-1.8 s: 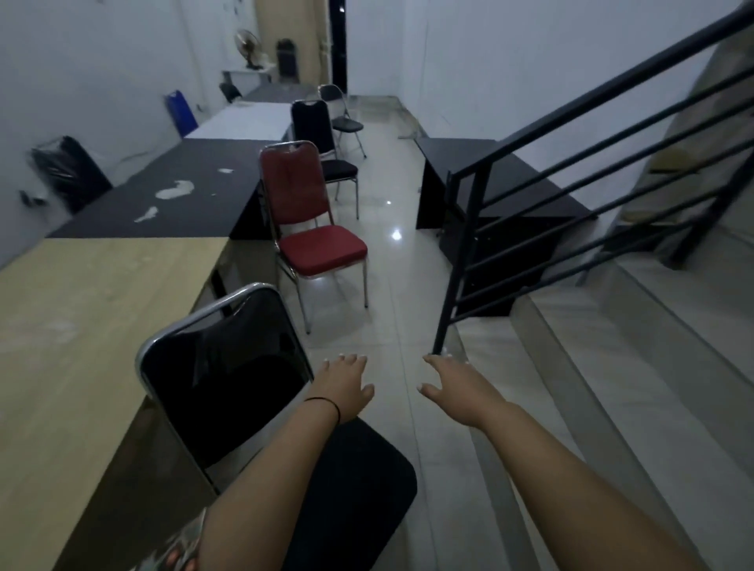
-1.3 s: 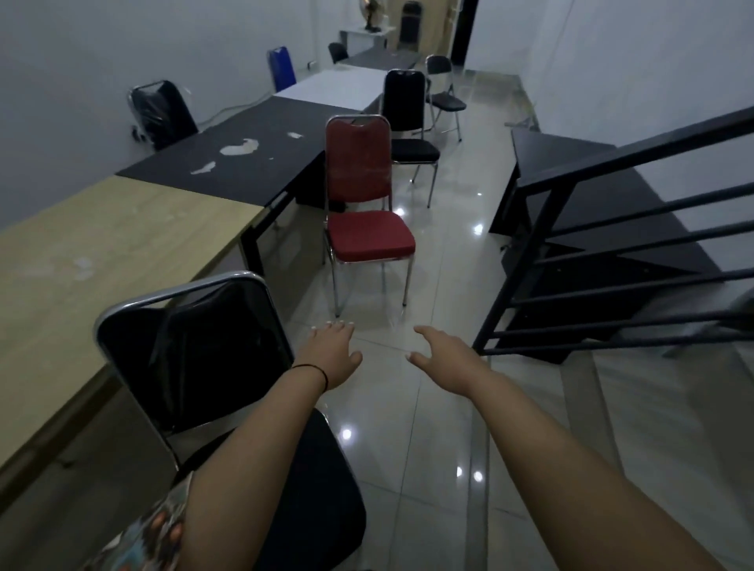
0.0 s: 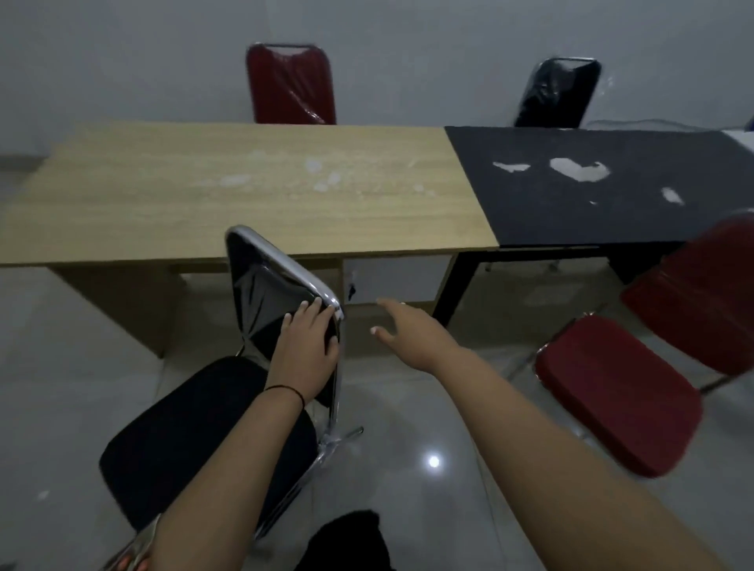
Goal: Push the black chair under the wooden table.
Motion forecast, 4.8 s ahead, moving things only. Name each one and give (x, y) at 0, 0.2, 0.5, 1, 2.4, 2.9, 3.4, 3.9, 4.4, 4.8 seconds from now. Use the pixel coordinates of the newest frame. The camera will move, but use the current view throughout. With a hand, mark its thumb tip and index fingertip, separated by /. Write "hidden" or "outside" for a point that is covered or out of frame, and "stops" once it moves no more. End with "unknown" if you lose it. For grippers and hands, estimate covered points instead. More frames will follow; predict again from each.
black padded chair with chrome frame: (242, 394) (242, 394) (244, 394) (252, 397) (278, 432) (276, 421) (273, 428) (274, 428) (297, 404) (307, 389)
left hand: (333, 331)/(332, 298) (333, 317)/(332, 291) (341, 309)/(335, 292) (342, 302)/(335, 296) (405, 441)/(396, 392) (420, 394)/(385, 383) (382, 360)/(345, 381) (375, 366)/(362, 386) (392, 366)/(377, 379) (386, 378)/(363, 386)
right hand: (373, 326)/(377, 296) (359, 293)/(355, 266) (330, 263)/(318, 243) (262, 254)/(241, 244) (364, 319)/(353, 321) (391, 311)/(358, 311) (364, 319)/(329, 319) (350, 317)/(322, 328) (385, 309)/(363, 316) (402, 319)/(383, 319)

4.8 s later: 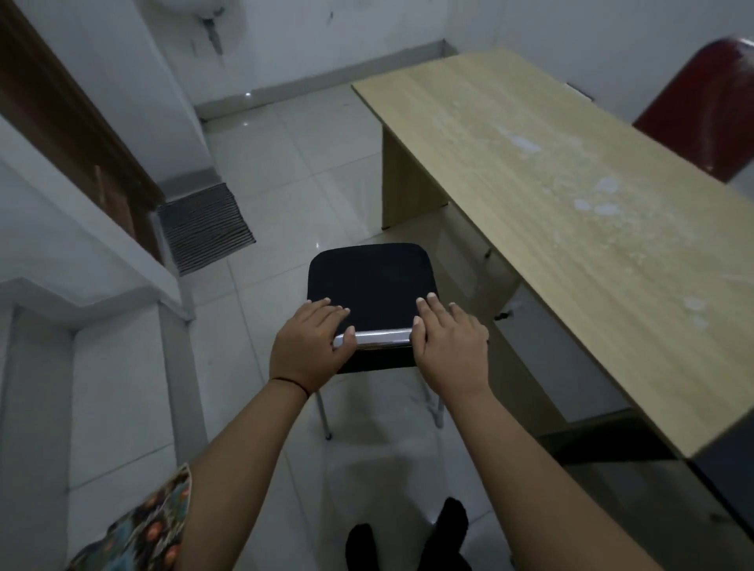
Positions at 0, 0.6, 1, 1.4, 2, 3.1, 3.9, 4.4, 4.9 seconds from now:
black padded chair with chrome frame: (376, 316) (383, 292) (376, 266) (352, 238) (351, 208) (310, 182) (347, 167) (385, 161) (404, 157)
left hand: (348, 324)/(343, 315) (347, 294)/(347, 282) (335, 264)/(338, 257) (316, 228)/(328, 223) (307, 183)/(321, 183) (278, 153)/(292, 161) (321, 129)/(338, 133) (370, 119)/(384, 123) (395, 113)/(405, 117)
right hand: (419, 318)/(422, 309) (423, 292)/(433, 300) (409, 270)/(419, 277) (385, 244)/(399, 239) (356, 214)/(374, 216) (309, 185)/(329, 193) (351, 166)/(370, 172) (407, 154)/(422, 161) (432, 146)/(446, 152)

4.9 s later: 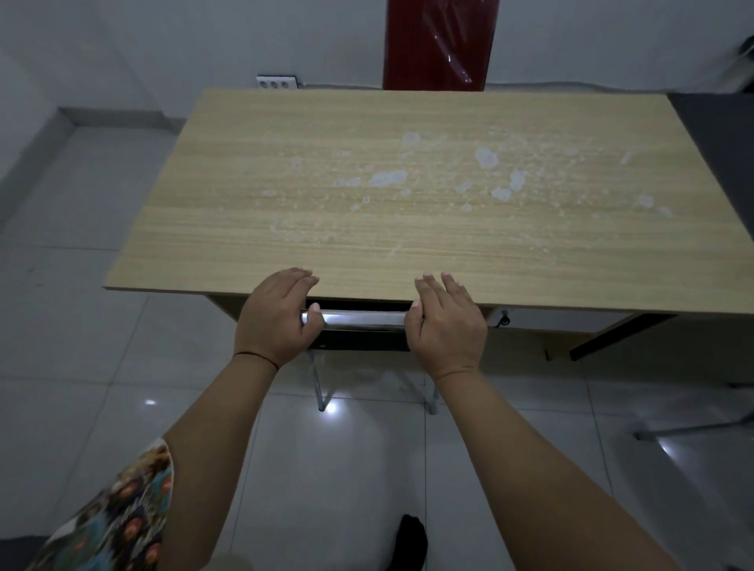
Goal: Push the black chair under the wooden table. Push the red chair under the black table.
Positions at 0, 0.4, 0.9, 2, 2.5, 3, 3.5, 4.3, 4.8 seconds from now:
black padded chair with chrome frame: (365, 327) (370, 326) (375, 325) (381, 321) stops
left hand: (313, 301)/(312, 286) (311, 290)/(312, 277) (313, 295)/(316, 286) (533, 328)/(552, 285) outside outside outside outside outside
right hand: (420, 298)/(422, 282) (419, 289)/(421, 276) (417, 294)/(420, 294) (636, 385)/(649, 348) outside outside outside outside outside

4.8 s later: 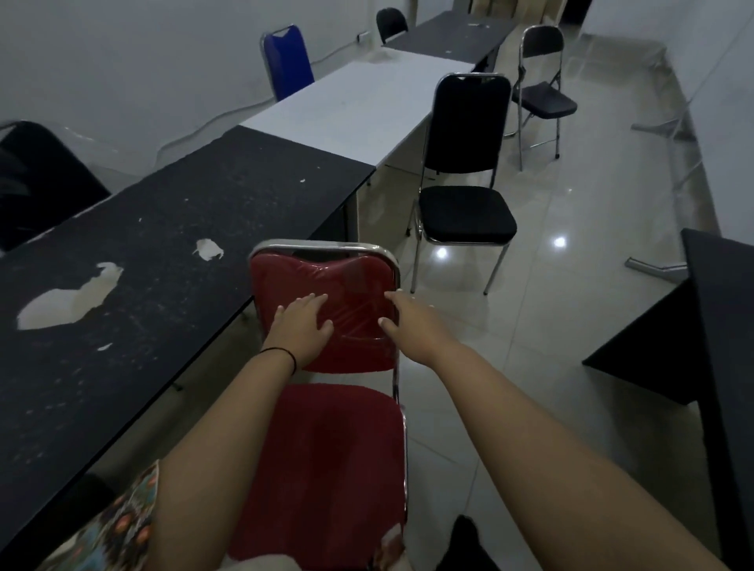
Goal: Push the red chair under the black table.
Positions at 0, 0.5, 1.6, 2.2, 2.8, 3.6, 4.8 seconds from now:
red padded chair with chrome frame: (330, 389) (330, 389) (330, 389) (322, 398) (326, 401) (376, 379) (374, 350)
left hand: (330, 319)/(325, 290) (360, 279)/(346, 258) (367, 244)/(347, 242) (358, 244)/(329, 236) (362, 245)/(338, 246) (462, 247)/(444, 253) (471, 245)/(455, 240)
right hand: (379, 319)/(386, 289) (403, 264)/(388, 240) (319, 231)/(295, 227) (291, 236)/(268, 261) (290, 245)/(282, 258) (403, 225)/(383, 235) (423, 207)/(403, 213)

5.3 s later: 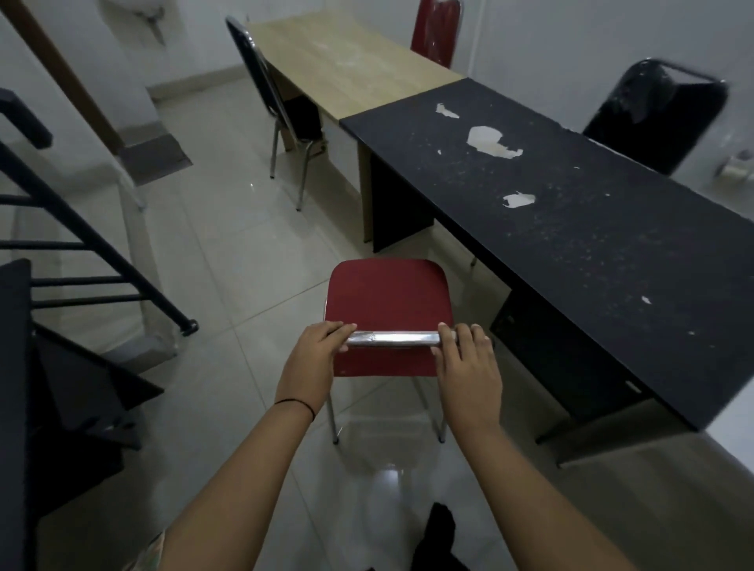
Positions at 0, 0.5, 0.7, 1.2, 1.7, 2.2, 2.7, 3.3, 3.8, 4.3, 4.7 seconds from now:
red padded chair with chrome frame: (389, 330) (344, 293) (331, 286) (302, 269) (305, 231) (295, 212) (290, 190) (319, 166) (350, 151) (362, 148) (366, 147)
left hand: (331, 349)/(352, 324) (283, 304)/(297, 286) (281, 315)/(298, 286) (275, 288)/(298, 277) (247, 230)/(272, 220) (271, 216)/(286, 209) (269, 187)/(285, 185) (307, 169)/(319, 169) (344, 149)/(354, 152) (355, 143)/(364, 146) (359, 141)/(368, 145)
right hand: (442, 346)/(450, 329) (374, 316)/(386, 301) (369, 314)/(384, 297) (368, 321)/(376, 295) (303, 248)/(326, 253) (317, 242)/(332, 245) (305, 216)/(324, 215) (337, 195)/(356, 195) (371, 174)/(389, 176) (382, 169)/(399, 173) (388, 168)/(405, 171)

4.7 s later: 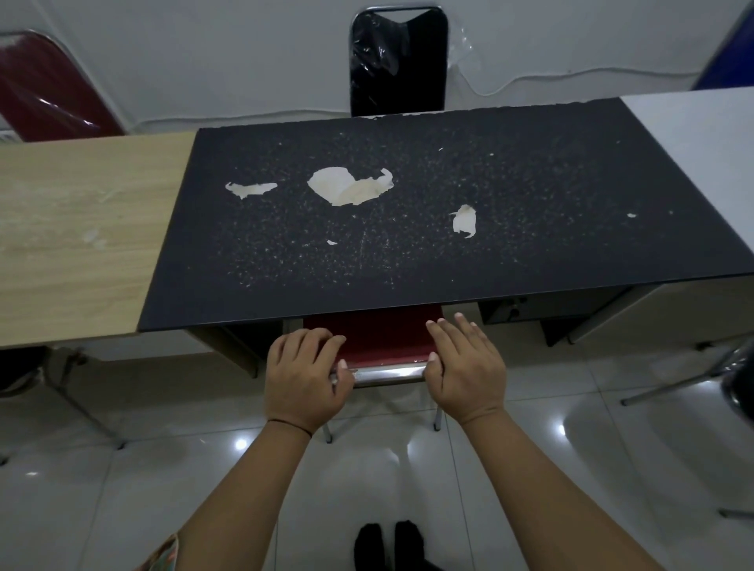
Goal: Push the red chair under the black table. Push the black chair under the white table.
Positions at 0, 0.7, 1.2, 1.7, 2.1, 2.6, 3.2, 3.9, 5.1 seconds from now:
red padded chair with chrome frame: (383, 359) (365, 325) (378, 316) (383, 319) (386, 337) (431, 355) (475, 396) hidden hidden
left hand: (339, 356)/(335, 342) (322, 311)/(318, 300) (336, 306)/(333, 295) (339, 308)/(339, 293) (346, 314)/(346, 303) (405, 339)/(395, 311) (742, 344)/(724, 302) outside outside
right hand: (435, 348)/(434, 323) (414, 307)/(413, 287) (428, 297)/(429, 275) (433, 299)/(435, 277) (432, 307)/(432, 289) (471, 324)/(474, 291) outside outside outside

